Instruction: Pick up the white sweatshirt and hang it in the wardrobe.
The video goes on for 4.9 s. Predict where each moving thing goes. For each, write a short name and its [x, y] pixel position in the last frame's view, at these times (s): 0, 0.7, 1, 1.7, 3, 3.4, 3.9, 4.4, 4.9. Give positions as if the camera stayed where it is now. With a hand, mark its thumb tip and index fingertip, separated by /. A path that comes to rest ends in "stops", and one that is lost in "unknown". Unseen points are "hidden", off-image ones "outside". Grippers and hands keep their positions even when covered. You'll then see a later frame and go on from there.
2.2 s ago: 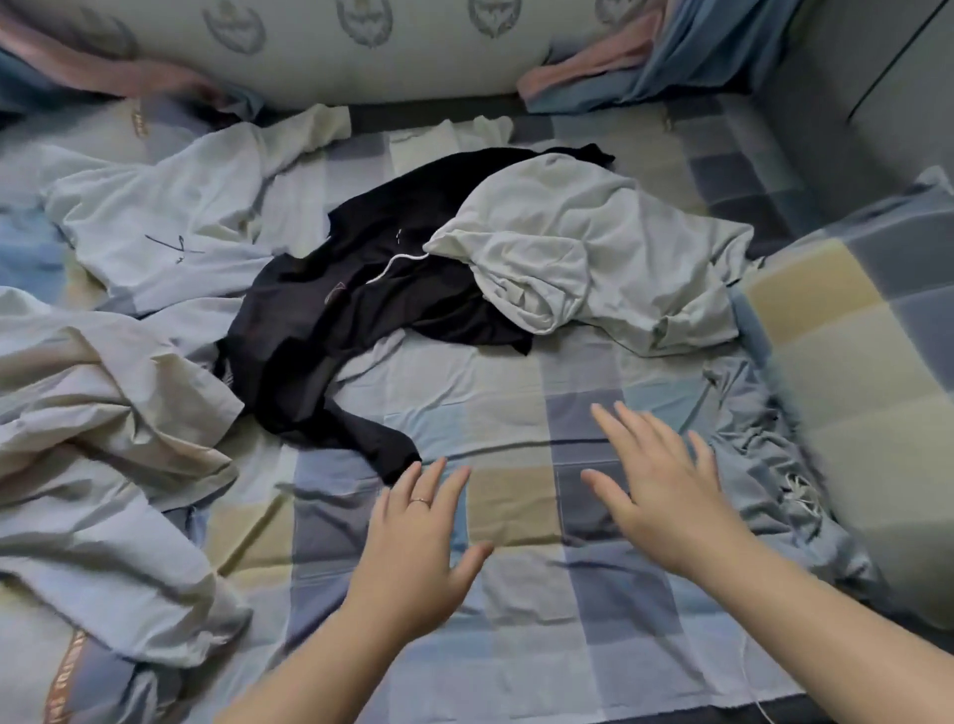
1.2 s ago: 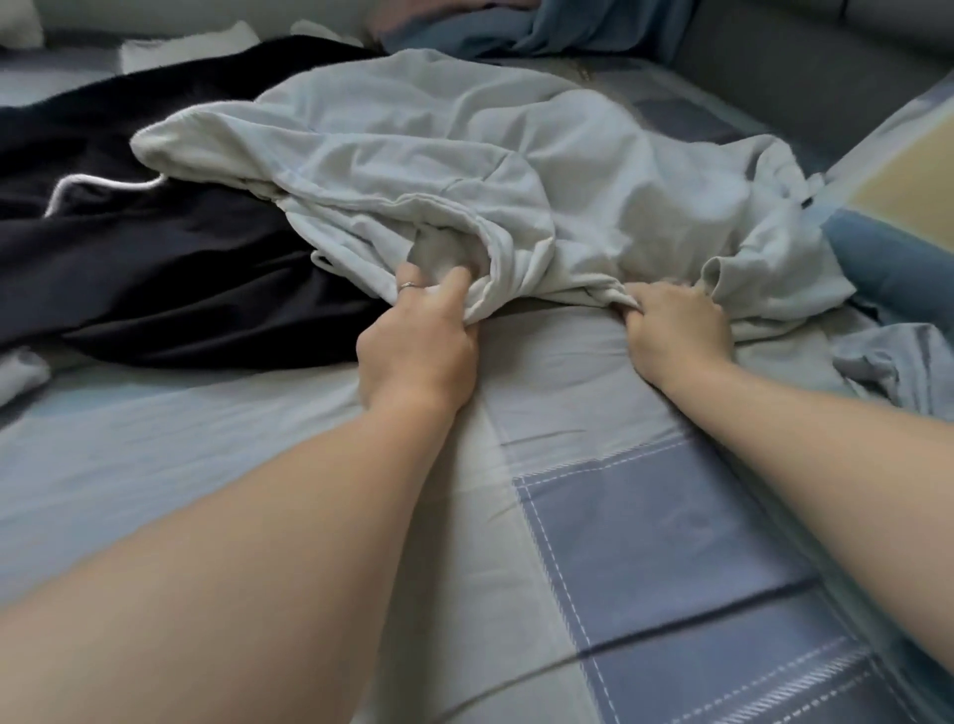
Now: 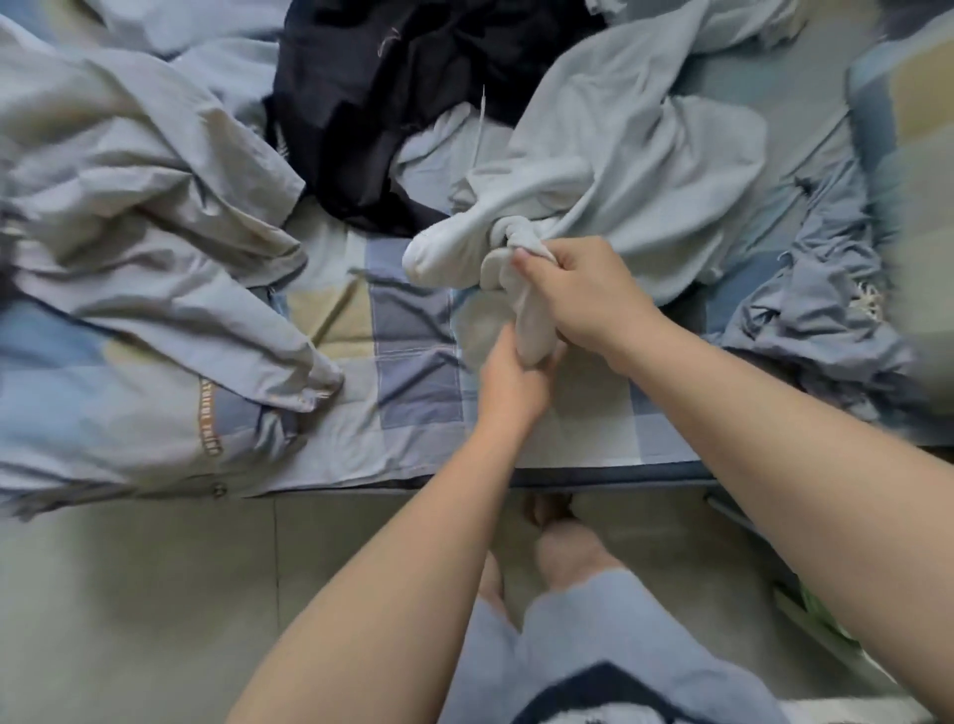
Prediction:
white hooded sweatshirt: [604, 179] [619, 363] [558, 387] [488, 387] [491, 347] [528, 432] [607, 446] [460, 331] [512, 317]
left hand: [559, 347]/[547, 326] [503, 341]/[575, 377] [415, 354]/[500, 490] [83, 278]/[9, 221] [198, 110]/[316, 132] [661, 488]/[593, 251] [670, 396]/[621, 205] unknown
right hand: [515, 252]/[534, 296] [618, 514]/[604, 380] [605, 397]/[603, 373] [596, 254]/[620, 332] [578, 344]/[553, 381] outside/[608, 148] unknown

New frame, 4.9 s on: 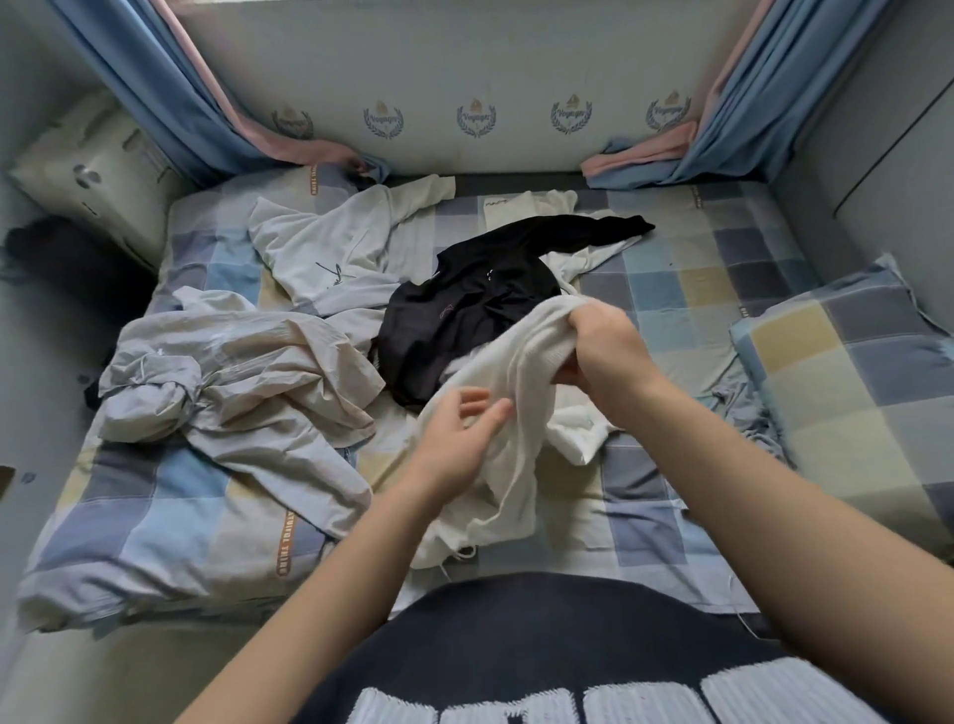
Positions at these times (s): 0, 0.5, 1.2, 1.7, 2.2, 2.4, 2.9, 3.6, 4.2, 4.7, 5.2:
white hooded sweatshirt: [507, 433] [486, 458] [464, 432] [507, 450] [520, 426] [515, 426] [503, 422] [529, 459] [552, 443] [571, 467] [534, 440]
left hand: [511, 403]/[494, 397] [456, 383]/[466, 398] [432, 317]/[453, 328] [528, 444]/[494, 404] [493, 378]/[500, 378] [482, 377]/[490, 374] [446, 383]/[404, 365] [497, 378]/[500, 387] [496, 386]/[412, 330] [535, 399]/[542, 384] [486, 388]/[500, 391]
right hand: [570, 322]/[540, 327] [527, 356]/[522, 352] [518, 447]/[506, 453] [521, 363]/[517, 384] [544, 354]/[536, 335] [536, 492]/[565, 421] [598, 371]/[599, 390] [553, 456]/[551, 389] [583, 378]/[595, 397] [575, 378]/[583, 341] [588, 463]/[582, 470]

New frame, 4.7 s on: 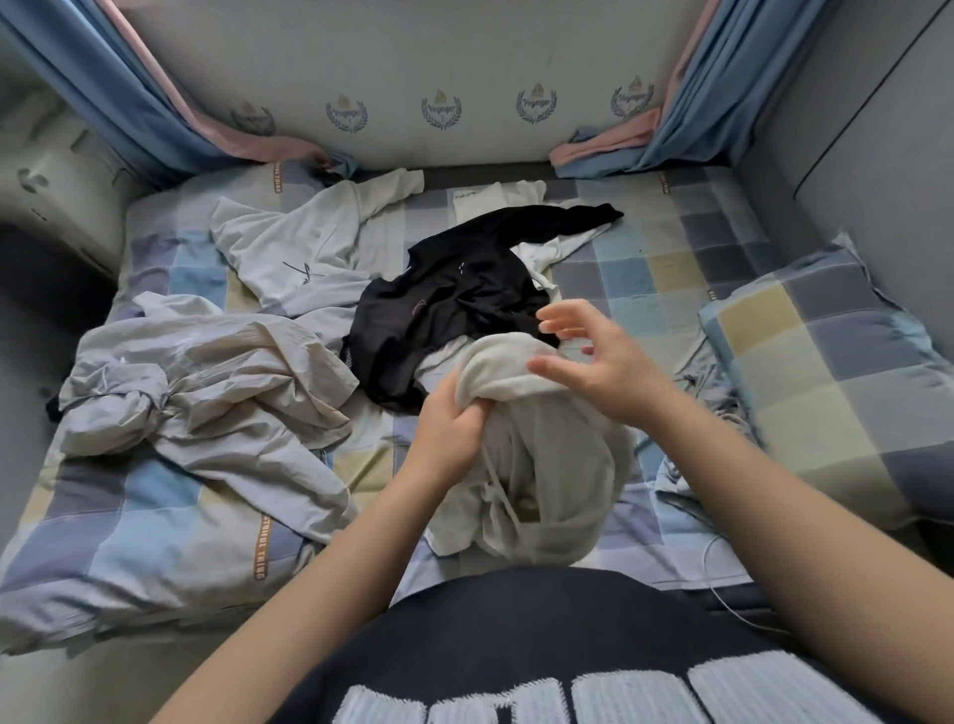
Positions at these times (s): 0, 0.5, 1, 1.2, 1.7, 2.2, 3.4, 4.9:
white hooded sweatshirt: [529, 455] [496, 431] [519, 427] [533, 439] [535, 449] [520, 508] hidden hidden
left hand: [492, 390]/[498, 374] [443, 381]/[460, 384] [416, 444]/[418, 435] [438, 460]/[440, 454] [441, 444]/[455, 439] [476, 436]/[488, 481] unknown
right hand: [528, 367]/[535, 330] [551, 451]/[547, 458] [590, 369]/[582, 341] [612, 369]/[608, 348] [625, 381]/[611, 378] [631, 512]/[606, 513] unknown

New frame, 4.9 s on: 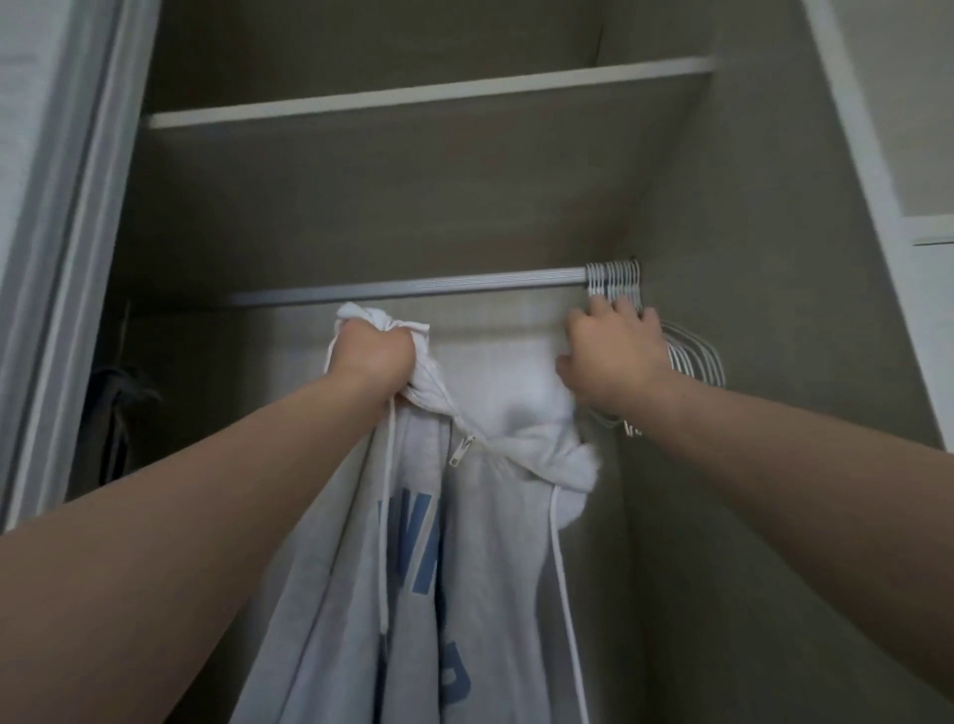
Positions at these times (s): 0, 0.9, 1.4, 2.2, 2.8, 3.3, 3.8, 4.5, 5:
white hooded sweatshirt: [440, 552] [451, 560] [438, 653] hidden hidden hidden hidden hidden hidden
white wire hanger: hidden [599, 345] [623, 373] hidden hidden hidden hidden hidden hidden
left hand: [401, 335]/[399, 337] [419, 371]/[424, 374] [412, 436]/[414, 453] outside unknown
right hand: [569, 352]/[577, 330] [637, 299]/[646, 278] [692, 373]/[686, 376] unknown

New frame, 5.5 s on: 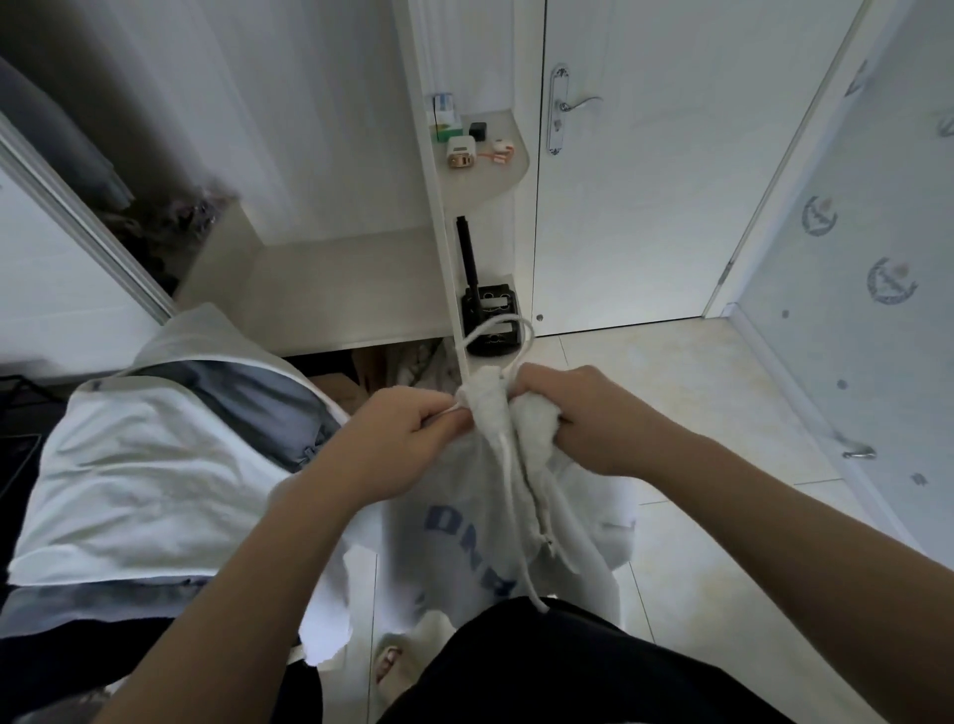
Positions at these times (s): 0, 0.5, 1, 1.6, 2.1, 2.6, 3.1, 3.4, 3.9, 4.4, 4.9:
white hooded sweatshirt: [499, 515] [529, 490] [516, 464] [478, 459] [462, 458] [478, 427] [484, 405] [506, 417] [478, 410] [497, 457] [491, 460]
white wire hanger: [504, 391] [559, 398] [546, 360] [480, 322] [464, 308] [494, 333] [382, 261] [411, 270] [426, 264] [508, 329] [522, 324]
left hand: [467, 405]/[430, 442] [392, 363]/[378, 400] [399, 324]/[399, 355] [413, 331]/[393, 332] [397, 317]/[387, 324] [427, 356]/[429, 356] [335, 288]/[347, 302] [368, 304]/[367, 309] [373, 292]/[383, 301] [430, 310]/[445, 319] [412, 358]/[355, 290]
right hand: [547, 409]/[518, 405] [590, 451]/[552, 407] [524, 347]/[567, 379] [582, 377]/[560, 333] [609, 374]/[574, 325] [588, 275]/[558, 278] [620, 324]/[643, 337] [660, 234]/[658, 258] [614, 297]/[613, 300] [501, 314]/[520, 348] [507, 307]/[527, 343]

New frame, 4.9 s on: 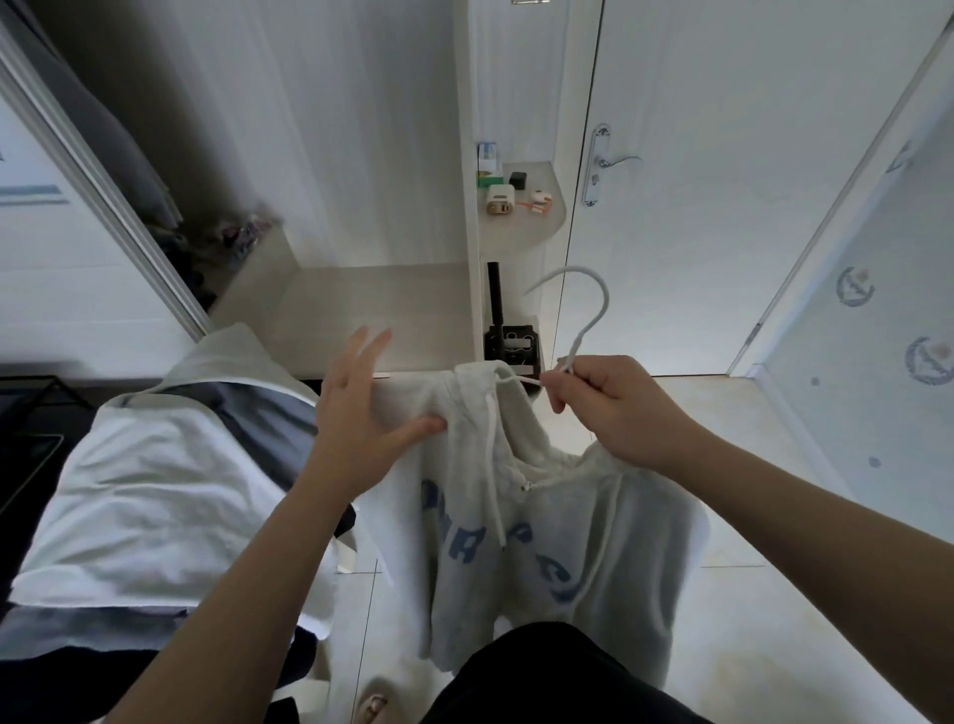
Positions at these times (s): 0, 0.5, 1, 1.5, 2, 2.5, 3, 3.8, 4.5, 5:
white hooded sweatshirt: [514, 530] [492, 492] [524, 512] [463, 390] [309, 135] outside outside outside outside outside
white wire hanger: [559, 391] [584, 385] [526, 356] [444, 201] outside outside outside outside outside outside
left hand: [441, 412]/[391, 336] [276, 354]/[292, 353] [459, 357]/[441, 376] [376, 205]/[367, 228] outside outside outside outside outside outside
right hand: [544, 372]/[563, 412] [582, 372]/[592, 412] [540, 350]/[537, 356] [523, 251]/[518, 269] outside outside outside outside outside outside

